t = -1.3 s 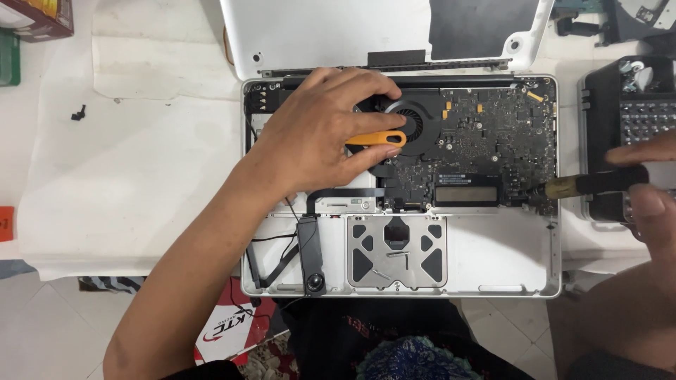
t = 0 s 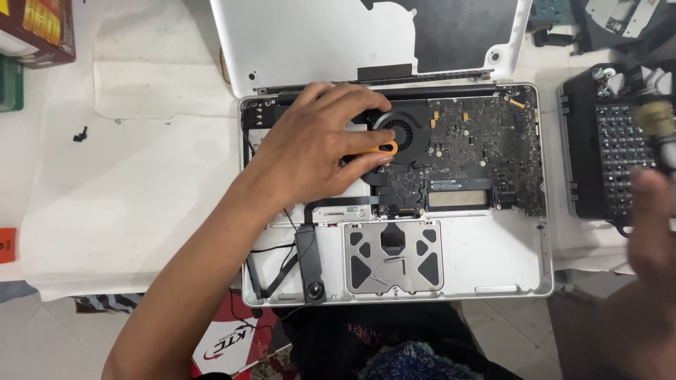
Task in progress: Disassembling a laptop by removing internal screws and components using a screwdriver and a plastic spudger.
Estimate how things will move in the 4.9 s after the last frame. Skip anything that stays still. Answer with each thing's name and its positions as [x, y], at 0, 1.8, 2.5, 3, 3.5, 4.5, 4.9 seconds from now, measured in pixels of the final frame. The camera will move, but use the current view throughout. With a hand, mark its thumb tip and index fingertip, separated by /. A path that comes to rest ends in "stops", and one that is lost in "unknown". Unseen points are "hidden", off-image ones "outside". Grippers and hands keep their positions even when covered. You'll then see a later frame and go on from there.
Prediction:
black and white screwdriver with yellow tape: [661, 132] [464, 96] [351, 64] stops
small orange brush: [364, 151] [284, 17] [241, 16] [207, 15] [297, 54] [524, 141] [500, 163]
left hand: [387, 160]/[394, 142] [238, 16]/[241, 4] [178, 8]/[184, 4] [195, 14]/[194, 0] [265, 57]/[250, 55] [380, 186]/[395, 181] [386, 192]/[387, 186]
right hand: [620, 182]/[640, 178] [502, 111]/[488, 99] [371, 78]/[368, 58] [386, 73]/[388, 55] [392, 65]/[397, 2] [488, 140]/[477, 132] [463, 161]/[458, 154]

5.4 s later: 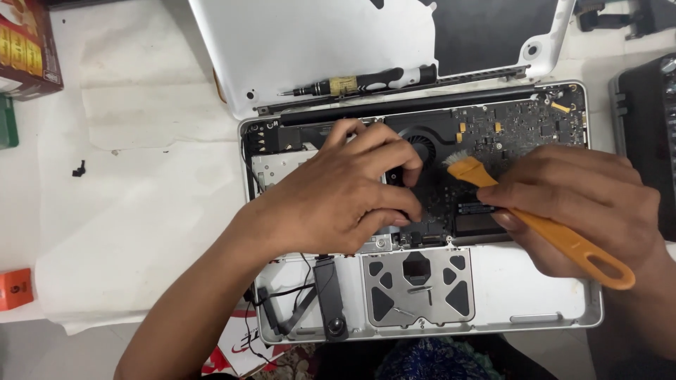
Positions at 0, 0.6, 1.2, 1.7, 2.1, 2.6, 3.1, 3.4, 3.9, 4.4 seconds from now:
small orange brush: [537, 220] [538, 222] [537, 222] [531, 222] [531, 212] [559, 221] [567, 245] [562, 248] [570, 223] [563, 232]
left hand: [403, 223]/[418, 220] [410, 220]/[410, 197] [395, 212]/[410, 211] [412, 258]/[370, 230] [403, 252]/[366, 250] [399, 214]/[417, 204] [377, 230]/[417, 222] [377, 236]/[390, 229] [384, 247]/[403, 223] [401, 237]/[406, 229]
right hand: [498, 211]/[486, 198] [497, 210]/[484, 197] [497, 209]/[486, 197] [492, 212]/[478, 198] [491, 204]/[484, 193] [522, 206]/[505, 202] [521, 228]/[500, 213] [522, 230]/[500, 212] [513, 228]/[494, 214] [504, 230]/[493, 216]

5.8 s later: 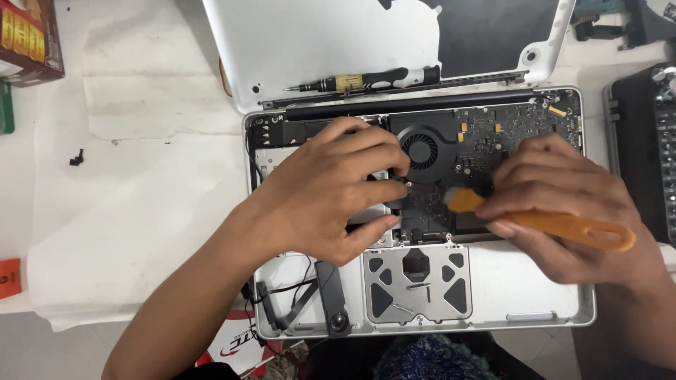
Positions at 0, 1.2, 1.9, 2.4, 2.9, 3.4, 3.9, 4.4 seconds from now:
small orange brush: [539, 220] [546, 150] [553, 147] [562, 132] [594, 106] [565, 95] [631, 103] outside
left hand: [399, 222]/[403, 198] [408, 216]/[419, 145] [413, 222]/[415, 149] [401, 215]/[413, 165] [399, 198]/[409, 155] [426, 184]/[441, 119] [413, 181]/[433, 123] [413, 178]/[432, 122]
right hand: [490, 226]/[483, 220] [516, 158]/[521, 125] [530, 145]/[523, 146] [538, 125]/[527, 127] [572, 90]/[562, 108] [539, 81]/[527, 124] [604, 81]/[582, 128] [670, 68]/[614, 110]

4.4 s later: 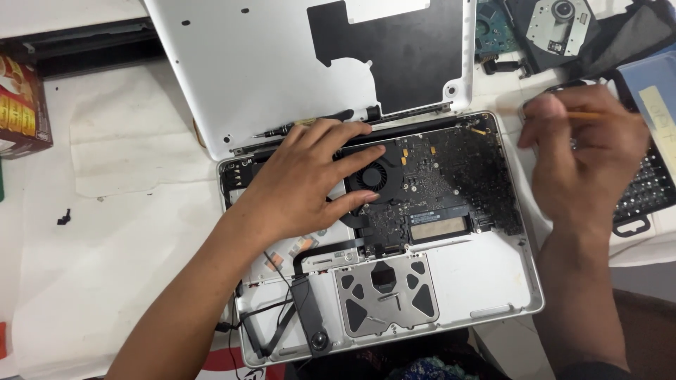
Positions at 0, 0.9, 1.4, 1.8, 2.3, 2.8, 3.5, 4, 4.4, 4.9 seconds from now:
small orange brush: [565, 114] outside outside outside [670, 183] [593, 184] [548, 184] [571, 178] [475, 128] [419, 150]
black screwdriver bit case with clear lid: [636, 164] [636, 164] [640, 184] outside [418, 244] [90, 252] [145, 241] [160, 243] [169, 237] [169, 237]
left hand: [373, 199]/[383, 150] [512, 155]/[523, 104] outside/[585, 99] outside/[637, 121] [336, 134]/[339, 120] outside [43, 305]/[37, 299] [99, 299]/[19, 333] [66, 299]/outside [282, 281]/[274, 253]
right hand: [545, 92]/[521, 126] [556, 196]/outside [599, 223]/outside [648, 274]/outside [460, 308]/outside [571, 216]/[588, 238] [538, 211]/[545, 160] [546, 186]/[541, 161] [506, 109]/[477, 133] [415, 151]/[401, 167]

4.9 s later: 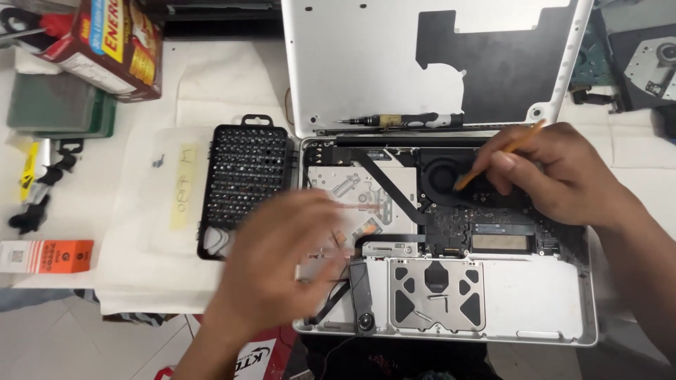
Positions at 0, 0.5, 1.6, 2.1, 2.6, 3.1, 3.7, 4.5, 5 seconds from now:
small orange brush: [500, 156] [510, 165] [585, 130] [616, 122] [617, 137] [598, 219] [585, 204] [634, 99] [577, 190]
left hand: [351, 250]/[350, 222] [452, 249]/[427, 205] [451, 231]/[440, 200] [450, 230]/[443, 165] stops
right hand: [497, 157]/[476, 171] [503, 170]/[481, 185] [572, 128]/[544, 145] [598, 120]/[608, 161] [594, 138]/[589, 157] [577, 232]/[601, 261] [572, 217]/[580, 246] [613, 86]/[607, 133] [564, 207]/[545, 221]

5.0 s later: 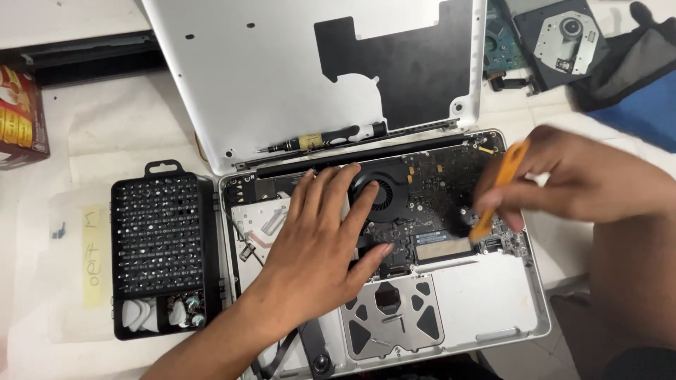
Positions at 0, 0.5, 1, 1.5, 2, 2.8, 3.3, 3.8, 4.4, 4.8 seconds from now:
small orange brush: [499, 191] [519, 95] [476, 190] [545, 130] [505, 137] [479, 202] [552, 128] [481, 154] [474, 166] [471, 164]
left hand: [389, 250]/[372, 184] [390, 251]/[372, 185] [390, 250]/[373, 187] [389, 250]/[372, 185] [390, 251]/[375, 191] [368, 239]/[363, 232] [371, 245]/[373, 239] [371, 247]/[375, 237] [372, 247]/[376, 240] [363, 247]/[373, 239]
right hand: [488, 211]/[475, 226] [499, 88]/[504, 132] [460, 206]/[448, 206] [514, 124]/[534, 147] [488, 157]/[485, 147] [455, 217]/[446, 217] [529, 144]/[513, 151] [457, 164]/[450, 170] [449, 174]/[442, 190] [448, 172]/[430, 179]

